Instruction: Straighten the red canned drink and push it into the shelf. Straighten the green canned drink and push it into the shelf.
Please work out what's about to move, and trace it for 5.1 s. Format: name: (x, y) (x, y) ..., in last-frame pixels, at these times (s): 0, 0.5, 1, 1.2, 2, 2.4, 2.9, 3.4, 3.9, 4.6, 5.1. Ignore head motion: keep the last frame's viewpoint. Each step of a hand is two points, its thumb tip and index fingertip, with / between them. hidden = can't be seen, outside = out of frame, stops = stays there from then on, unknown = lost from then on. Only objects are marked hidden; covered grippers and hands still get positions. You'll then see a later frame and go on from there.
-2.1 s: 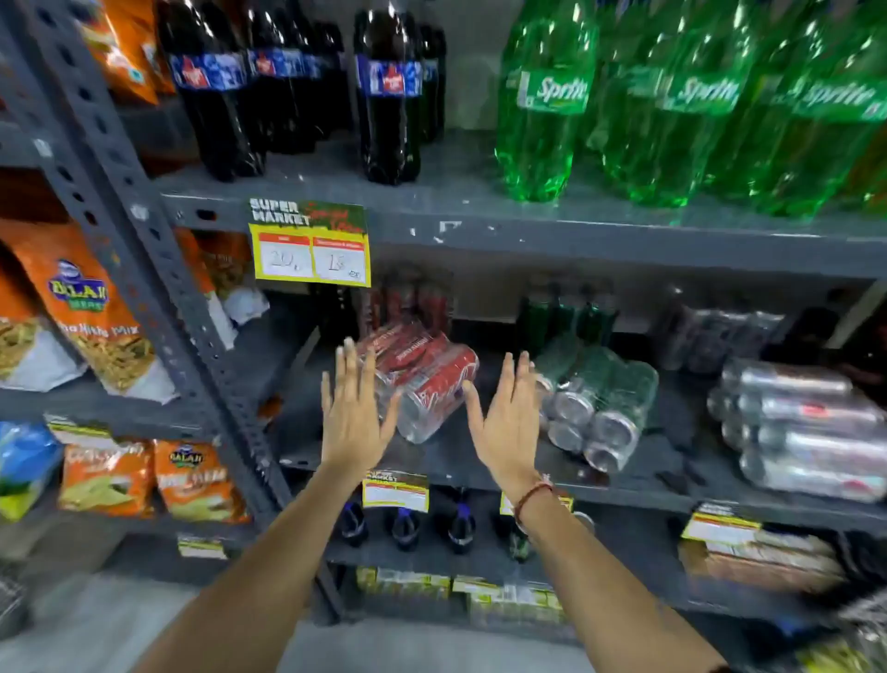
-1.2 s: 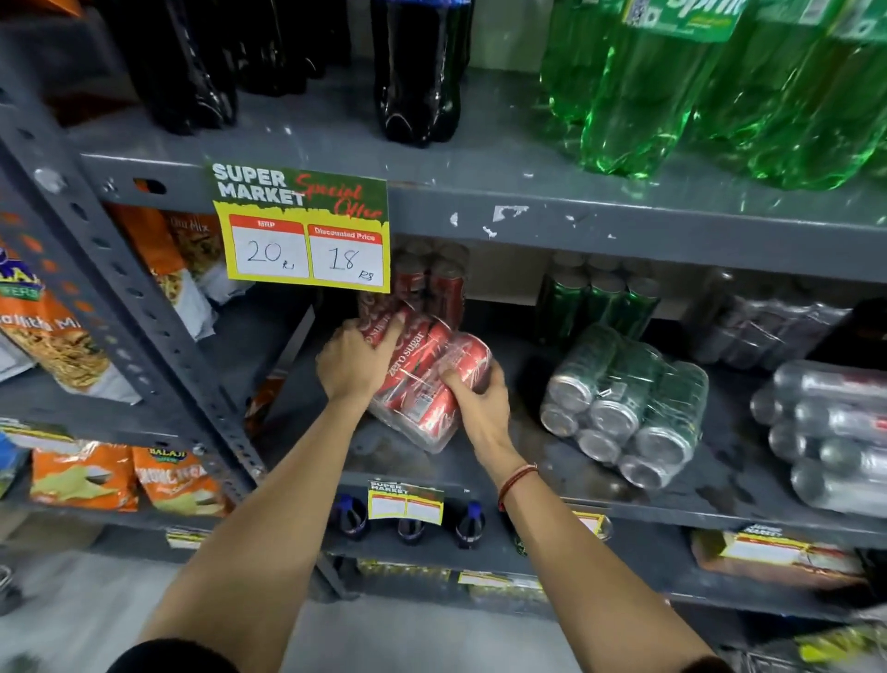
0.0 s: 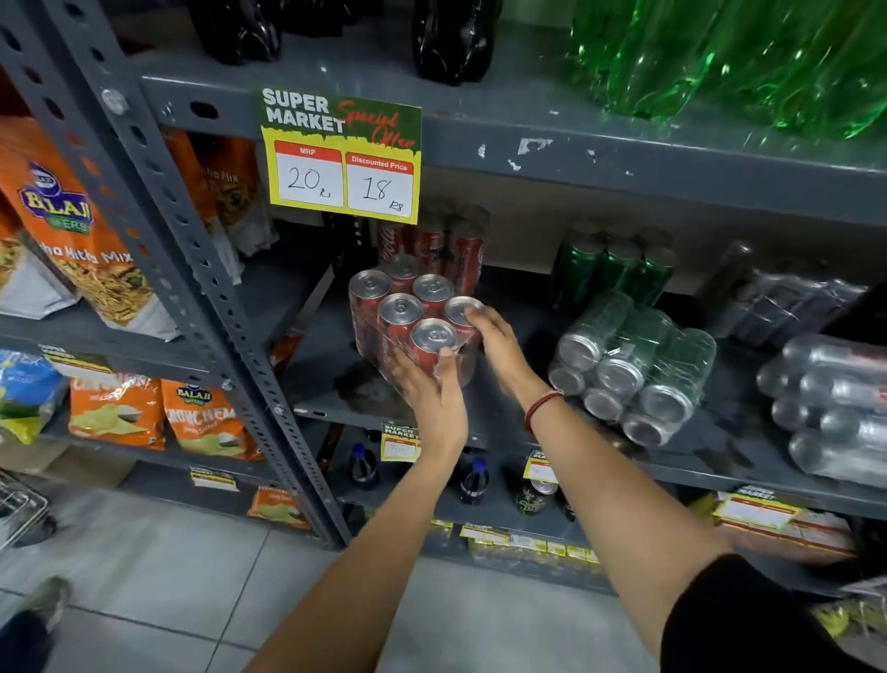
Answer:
red Coca-Cola can six-pack: (413, 326) (407, 326) (404, 321) (407, 317) (395, 322) (365, 322) stops
left hand: (447, 346)/(394, 340) (363, 305)/(390, 323) (399, 327)/(355, 338) (373, 316)/(351, 323) (402, 338)/(360, 331) (621, 329)/(591, 303) (624, 314)/(588, 329) (583, 369)/(565, 334) (670, 398)/(619, 373) (615, 325)/(587, 332) (645, 350)/(581, 329)
right hand: (461, 314)/(455, 312) (424, 364)/(433, 332) (438, 276)/(453, 268) (446, 289)/(461, 282) (528, 331)/(541, 324) (709, 358)/(720, 374) (673, 353)/(678, 368) (643, 400)/(720, 349) (727, 337)/(696, 330) (743, 356)/(734, 353) (700, 333)/(709, 331)

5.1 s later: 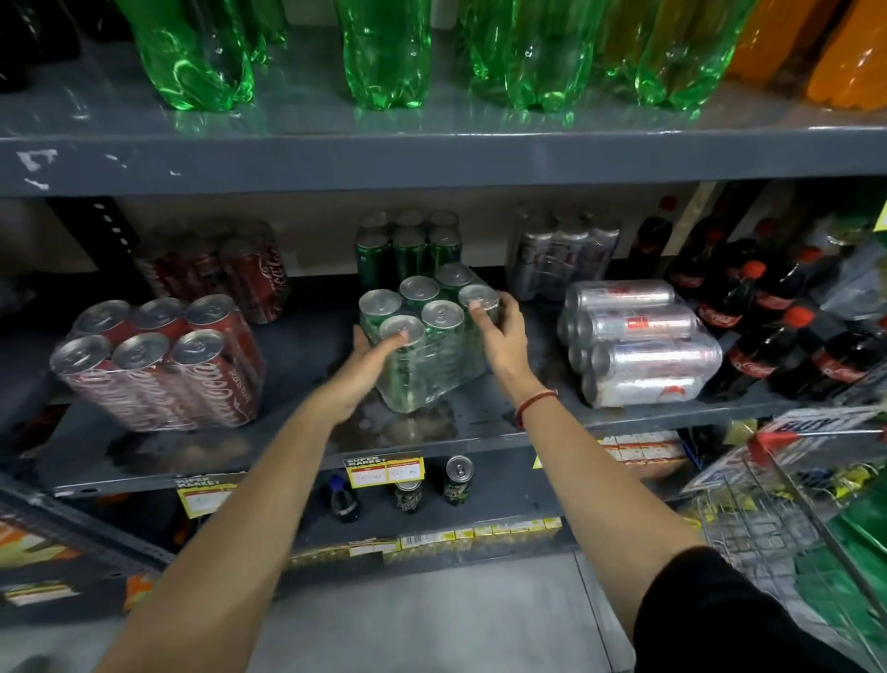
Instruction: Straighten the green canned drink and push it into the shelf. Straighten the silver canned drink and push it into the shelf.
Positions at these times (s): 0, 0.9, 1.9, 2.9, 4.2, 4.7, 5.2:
green can six-pack: (427, 334) (407, 342) stops
silver Diet Coke can six-pack: (640, 341) (640, 341) (624, 335) (561, 334) (594, 322) (592, 318) (620, 340)
left hand: (414, 334)/(375, 325) (539, 287)/(515, 261) (608, 328)/(593, 300) (530, 359)/(515, 340) (535, 295)/(530, 300) (567, 375)/(534, 337) (587, 410)/(552, 355)
right hand: (470, 305)/(489, 299) (687, 322)/(686, 320) (673, 329)/(683, 321) (622, 299)/(620, 294) (664, 305)/(664, 307) (609, 381)/(634, 332) (639, 402)/(657, 363)

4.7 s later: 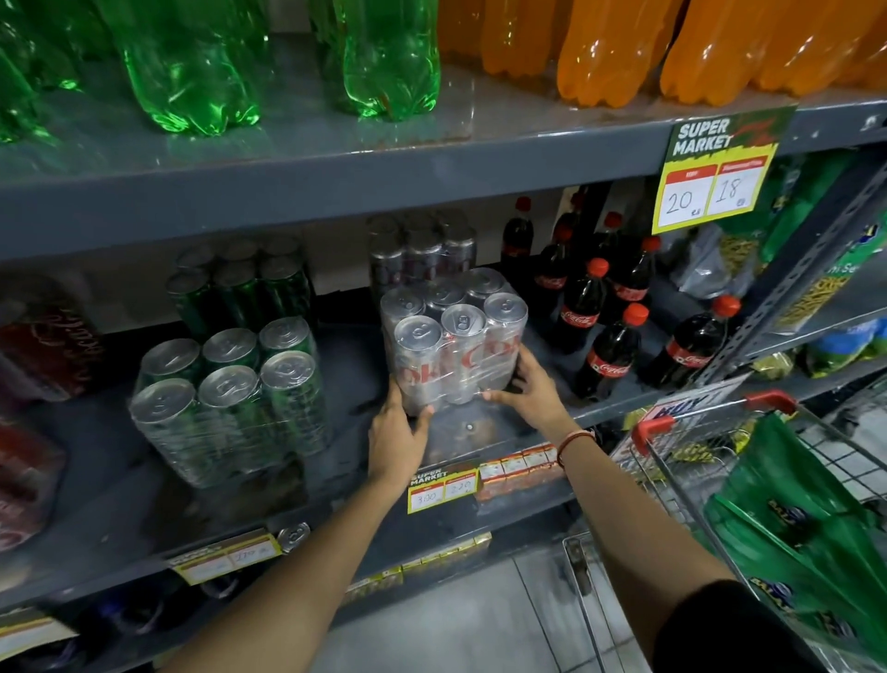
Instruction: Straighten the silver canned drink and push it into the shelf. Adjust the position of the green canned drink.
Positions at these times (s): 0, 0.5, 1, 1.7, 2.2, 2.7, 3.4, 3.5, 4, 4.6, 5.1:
green can six-pack: (233, 402) (233, 402) (233, 402) (233, 402) (233, 402) (247, 398) (265, 421) (268, 426) (266, 433) stops
silver Diet Coke can six-pack: (453, 337) (480, 357) (481, 373) (480, 375) (492, 369) stops
left hand: (429, 406)/(392, 368) (454, 440)/(412, 385) (448, 453)/(408, 403) (450, 453)/(411, 411) (363, 454)/(344, 430) (232, 471)/(179, 431) (236, 509)/(186, 453) (236, 516)/(183, 459) (233, 522)/(183, 462) (197, 521)/(156, 472) outside
right hand: (481, 401)/(504, 343) (511, 419)/(527, 374) (510, 438)/(527, 391) (509, 439)/(525, 393) (495, 449)/(521, 429) (275, 462)/(330, 391) (312, 486)/(340, 419) (313, 492)/(344, 423) (315, 501)/(344, 437) (291, 499)/(348, 460) (32, 548)/(62, 517)

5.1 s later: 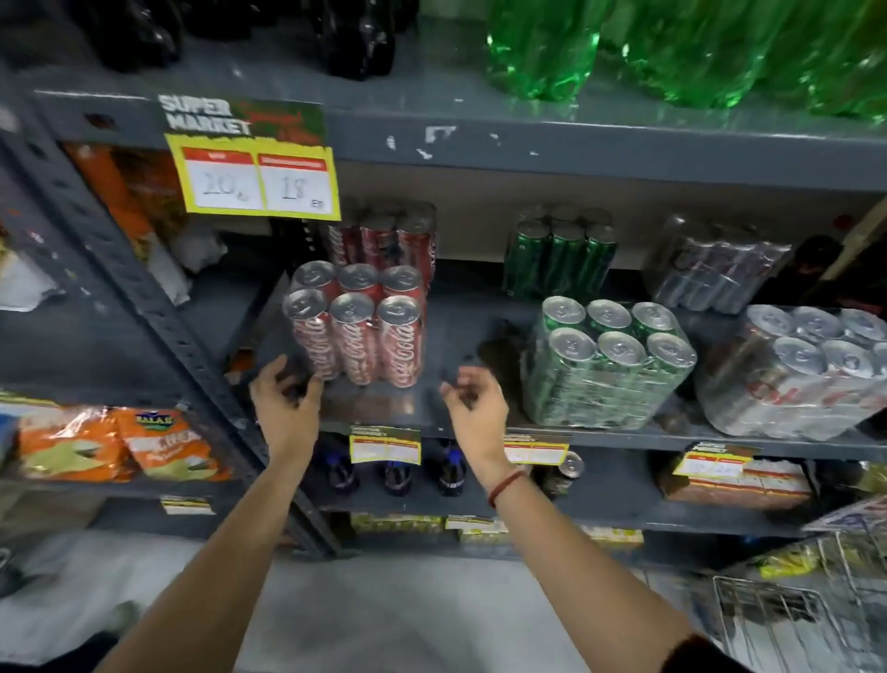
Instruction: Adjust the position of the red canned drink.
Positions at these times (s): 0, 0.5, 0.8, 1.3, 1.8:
red Coca-Cola can six-pack: (358, 322) (359, 323) (359, 342) (359, 347) (355, 352)
left hand: (316, 375)/(284, 358) (331, 389)/(311, 352) (324, 409)/(301, 369) (325, 415)/(302, 377) (315, 407)/(309, 402)
right hand: (443, 389)/(457, 376) (395, 390)/(413, 355) (396, 414)/(415, 378) (395, 423)/(416, 380) (398, 402)/(418, 383)

